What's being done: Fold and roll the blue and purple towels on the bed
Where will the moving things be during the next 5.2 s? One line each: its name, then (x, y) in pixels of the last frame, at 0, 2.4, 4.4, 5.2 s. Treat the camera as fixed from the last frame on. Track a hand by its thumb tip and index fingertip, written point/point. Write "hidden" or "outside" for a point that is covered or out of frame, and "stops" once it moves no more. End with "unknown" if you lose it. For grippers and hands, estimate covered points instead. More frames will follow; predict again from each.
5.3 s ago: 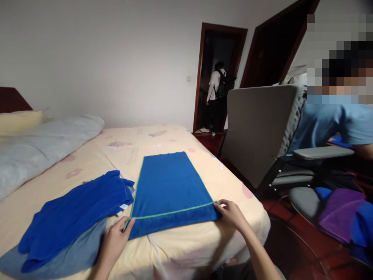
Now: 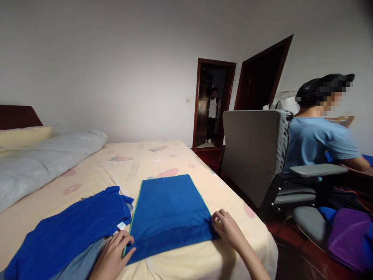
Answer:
left hand: (133, 249)/(134, 246) (134, 249)/(134, 250) (134, 228)/(131, 227) (161, 243)/(165, 238)
right hand: (217, 226)/(212, 224) (219, 227)/(213, 226) (212, 212)/(213, 211) (197, 219)/(194, 219)

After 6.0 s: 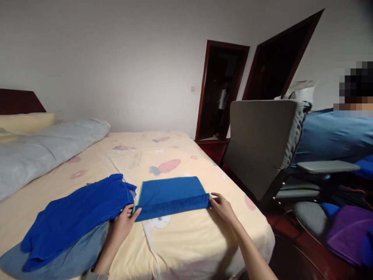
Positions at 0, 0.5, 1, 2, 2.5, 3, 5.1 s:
blue towel with green trim: (172, 197) (171, 198) (174, 210) (173, 200) (173, 201) (173, 200) (174, 214)
right hand: (211, 198)/(209, 195) (208, 196)/(208, 197) (214, 206)/(214, 204) (209, 198)/(208, 196) (209, 195)/(209, 195) (210, 194)/(210, 194) (213, 200)/(208, 197)

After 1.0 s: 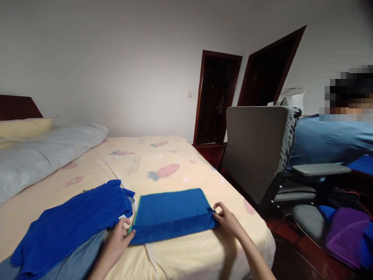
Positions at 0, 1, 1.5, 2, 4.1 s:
blue towel with green trim: (173, 215) (172, 206) (172, 207) (172, 206) (174, 220)
right hand: (214, 211)/(213, 208) (209, 202)/(208, 201) (208, 200)/(209, 200) (210, 199)/(210, 198) (213, 205)/(208, 201)

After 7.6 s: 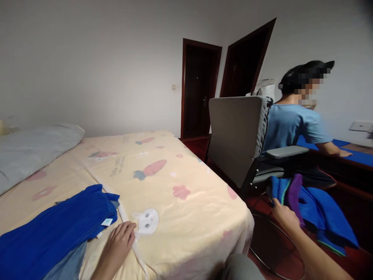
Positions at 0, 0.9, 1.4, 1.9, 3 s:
blue towel with green trim: (281, 189) (271, 198) stops
right hand: (275, 207)/(273, 202) (263, 201)/(266, 197) outside/(122, 276) outside (127, 272)/(127, 259)

